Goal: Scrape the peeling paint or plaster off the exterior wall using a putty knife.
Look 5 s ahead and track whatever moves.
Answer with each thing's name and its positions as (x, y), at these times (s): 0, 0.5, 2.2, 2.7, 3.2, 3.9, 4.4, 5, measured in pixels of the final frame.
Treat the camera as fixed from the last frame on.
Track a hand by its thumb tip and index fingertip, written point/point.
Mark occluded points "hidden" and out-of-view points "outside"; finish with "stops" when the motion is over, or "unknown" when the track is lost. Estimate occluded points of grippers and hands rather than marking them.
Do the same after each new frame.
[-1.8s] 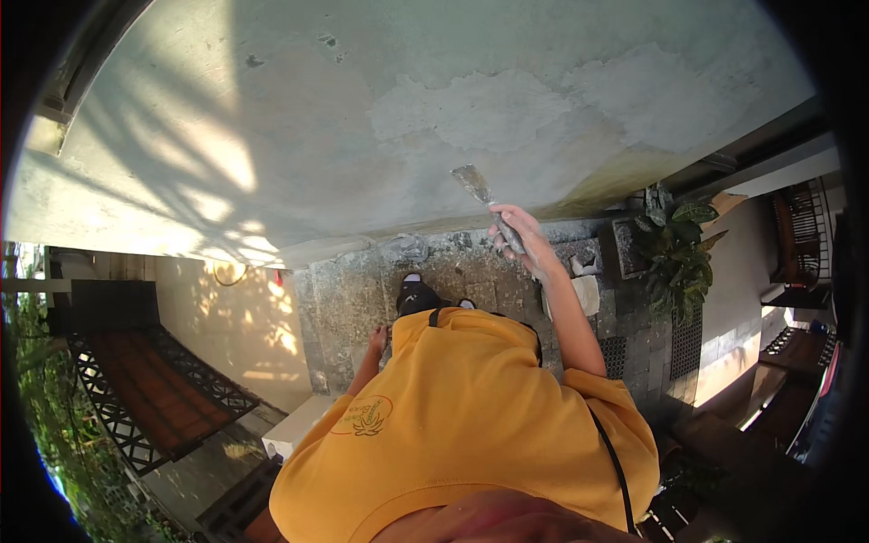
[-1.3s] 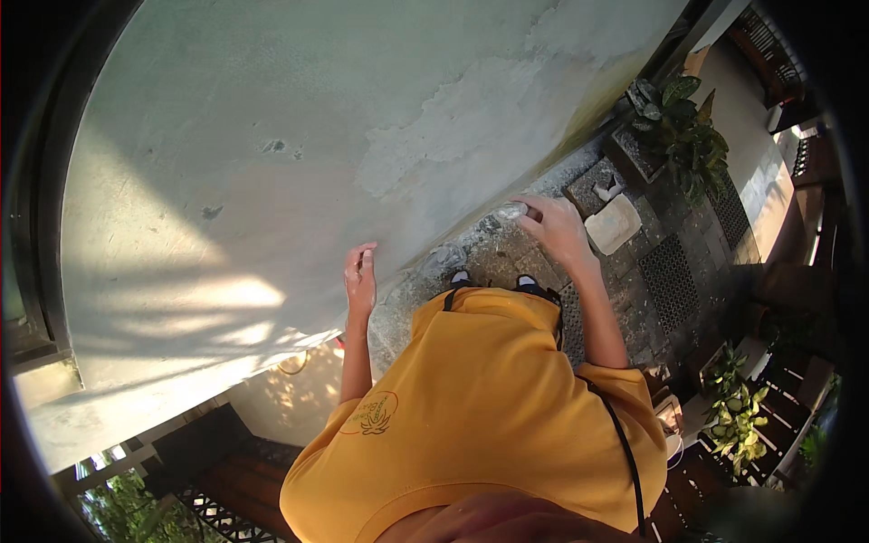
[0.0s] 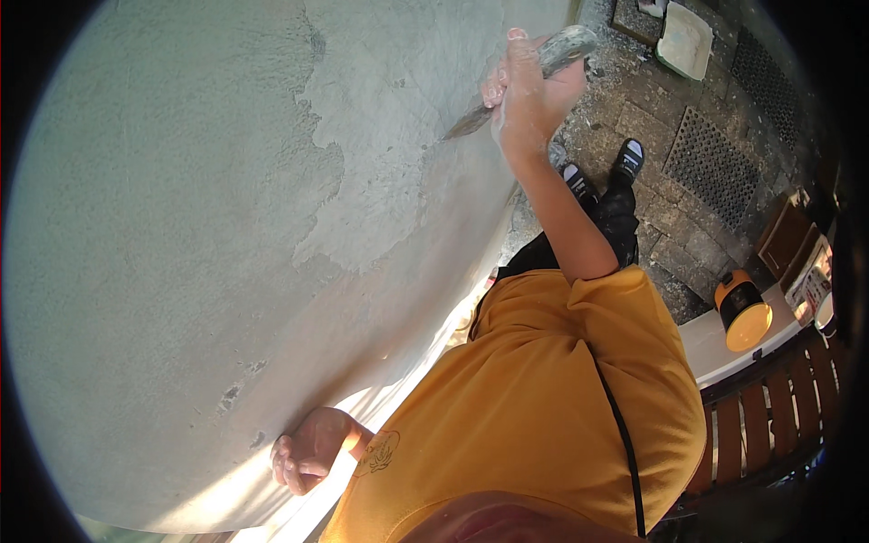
metal putty knife: (516, 81) (520, 100) (536, 114) (561, 104) (548, 116) (616, 91) (682, 75) (567, 149)
right hand: (509, 32)/(529, 49) (525, 55)/(542, 67) (586, 74)/(591, 88) (596, 64)/(596, 84) (575, 76)/(578, 94) (595, 80)/(610, 64) (673, 87)/(677, 60) (621, 128)/(589, 110)

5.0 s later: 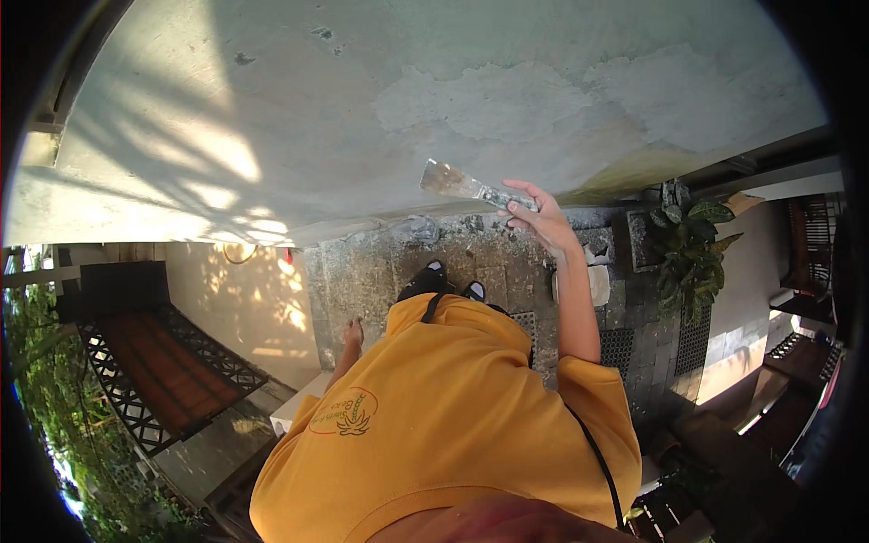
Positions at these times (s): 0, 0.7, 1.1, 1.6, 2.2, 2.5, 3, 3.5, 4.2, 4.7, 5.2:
metal putty knife: (479, 191) (489, 158) (491, 155) (482, 153) (486, 154) (485, 153) (485, 148) (489, 150) (465, 150) (479, 153) (483, 148)
left hand: (358, 316)/(357, 318) (369, 295)/(374, 297) (370, 293)/(376, 295) (378, 280)/(383, 279) (386, 304)/(387, 304) (384, 288)/(389, 289) (389, 301)/(391, 301) (394, 291)/(399, 292) (401, 314)/(404, 315) stops
right hand: (509, 209)/(506, 194) (503, 175)/(511, 164) (505, 169)/(513, 161) (499, 169)/(507, 161) (496, 169)/(505, 162) (496, 167)/(503, 161) (500, 164)/(509, 159) (497, 163)/(506, 158) (482, 164)/(491, 159) (494, 167)/(501, 162) (495, 163)/(503, 159)

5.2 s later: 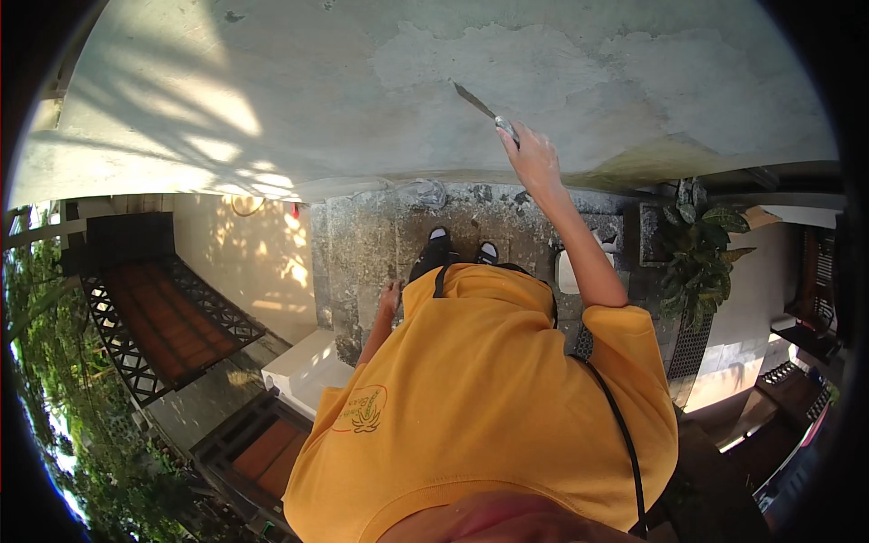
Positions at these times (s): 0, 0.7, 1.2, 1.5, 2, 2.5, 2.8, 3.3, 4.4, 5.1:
metal putty knife: (492, 115) (492, 108) (493, 108) (492, 111) (494, 113) (489, 107) (412, 125) (493, 114) (451, 130) (456, 131)
left hand: (399, 279)/(403, 278) (380, 258)/(384, 259) (379, 272)/(381, 273) (380, 261)/(385, 263) (384, 265)/(389, 267) (390, 249)/(395, 251) (388, 256)/(394, 259) (379, 292)/(380, 293) (379, 274)/(381, 274) (379, 261)/(385, 262)
right hand: (502, 132)/(512, 128) (502, 127)/(518, 123) (504, 123)/(519, 119) (502, 123)/(517, 118) (502, 126)/(518, 122) (498, 122)/(513, 117) (431, 135)/(446, 125) (499, 128)/(516, 122) (455, 145)/(466, 138) (479, 133)/(448, 150)

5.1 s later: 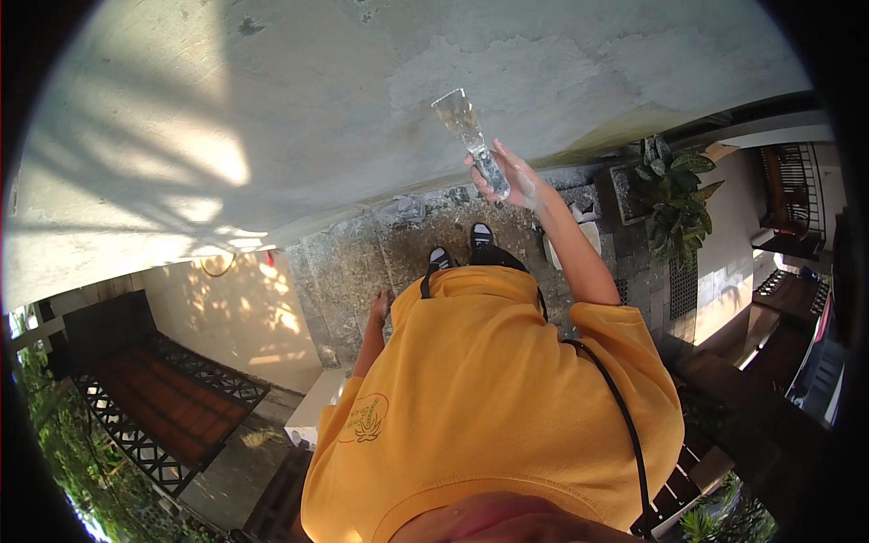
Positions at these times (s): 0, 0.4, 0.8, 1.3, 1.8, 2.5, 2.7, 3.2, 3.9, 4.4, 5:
metal putty knife: (472, 141) (500, 129) (507, 119) (504, 118) (500, 130) (502, 120) (496, 120) (539, 210) (576, 268) (593, 266) (589, 246)
left hand: (387, 287)/(391, 286) (390, 289)/(392, 289) (390, 286)/(391, 286) (387, 286)/(389, 286) (387, 284)/(391, 284) (387, 291)/(389, 291) (386, 289)/(391, 289) (382, 269)/(384, 265) (429, 123)/(454, 123) (446, 102)/(477, 103) (419, 114)/(449, 112)
right hand: (496, 140)/(467, 161) (505, 149)/(512, 143) (517, 135)/(524, 122) (514, 132)/(521, 122) (514, 140)/(514, 128) (510, 128)/(513, 117) (508, 131)/(510, 119) (541, 211)/(544, 207) (577, 273)/(577, 273) (594, 268)/(593, 269) (589, 246)/(587, 248)

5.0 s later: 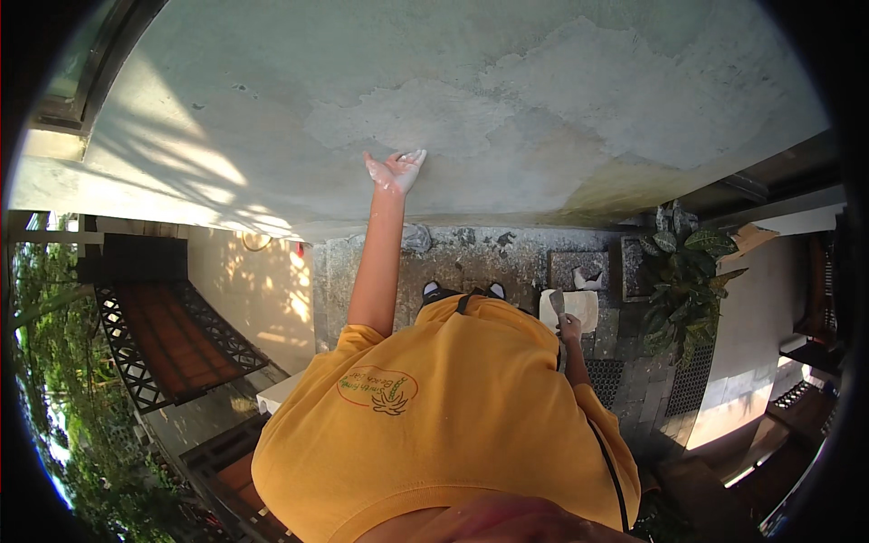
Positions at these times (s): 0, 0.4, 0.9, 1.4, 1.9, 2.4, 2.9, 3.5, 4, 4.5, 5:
metal putty knife: (561, 312) (560, 320) (555, 304) (550, 296) (516, 241) (425, 160) (406, 160) (403, 162) (409, 156) (422, 178) (400, 162)
left hand: (364, 152)/(404, 152) (355, 153)/(394, 150) (356, 158)/(388, 157) (342, 156)/(376, 150) (350, 173)/(352, 166) (385, 298)/(388, 302) (360, 282)/(367, 283) (361, 294)/(365, 294) (380, 276)/(384, 280) (368, 297)/(373, 297) (364, 305)/(367, 302)
right hand: (560, 312)/(559, 314) (560, 319)/(560, 322) (554, 304)/(554, 306) (550, 297)/(549, 300) (520, 250)/(523, 241) (438, 173)/(441, 159) (421, 173)/(427, 160) (415, 178)/(420, 164) (418, 168)/(425, 155) (425, 189)/(432, 178) (407, 171)/(419, 160)

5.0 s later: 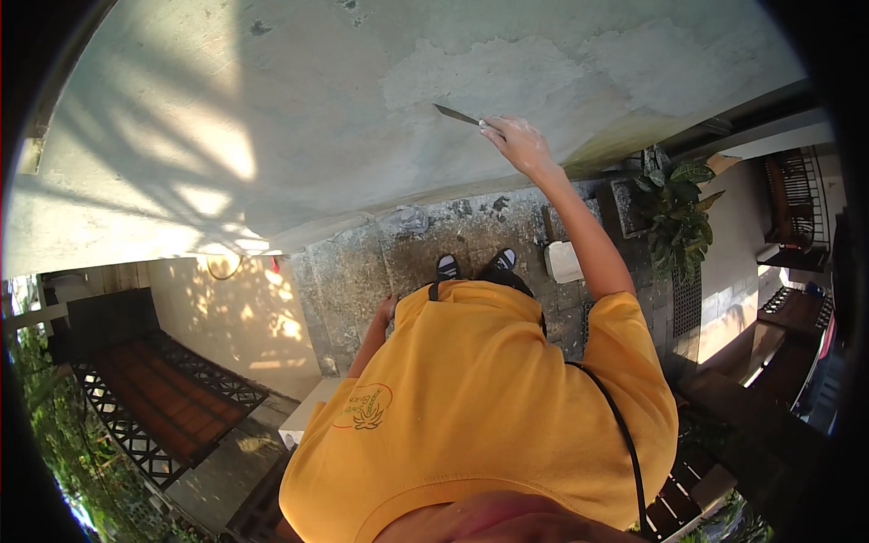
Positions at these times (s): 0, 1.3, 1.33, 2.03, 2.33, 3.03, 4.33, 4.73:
metal putty knife: (472, 121) (458, 128) (458, 129) (514, 170) (517, 184) (402, 124) (372, 136) (392, 132)
left hand: (400, 294)/(400, 292) (399, 308)/(395, 299) (400, 310)/(396, 302) (426, 310)/(427, 311) (436, 325)/(436, 325) (377, 293)/(381, 291) (358, 300)/(359, 301) (354, 291)/(358, 292)
right hand: (486, 129)/(489, 118) (474, 138)/(473, 131) (473, 140)/(472, 134) (528, 184)/(521, 176) (526, 198)/(520, 197) (411, 139)/(412, 127) (376, 147)/(378, 145) (396, 141)/(405, 137)

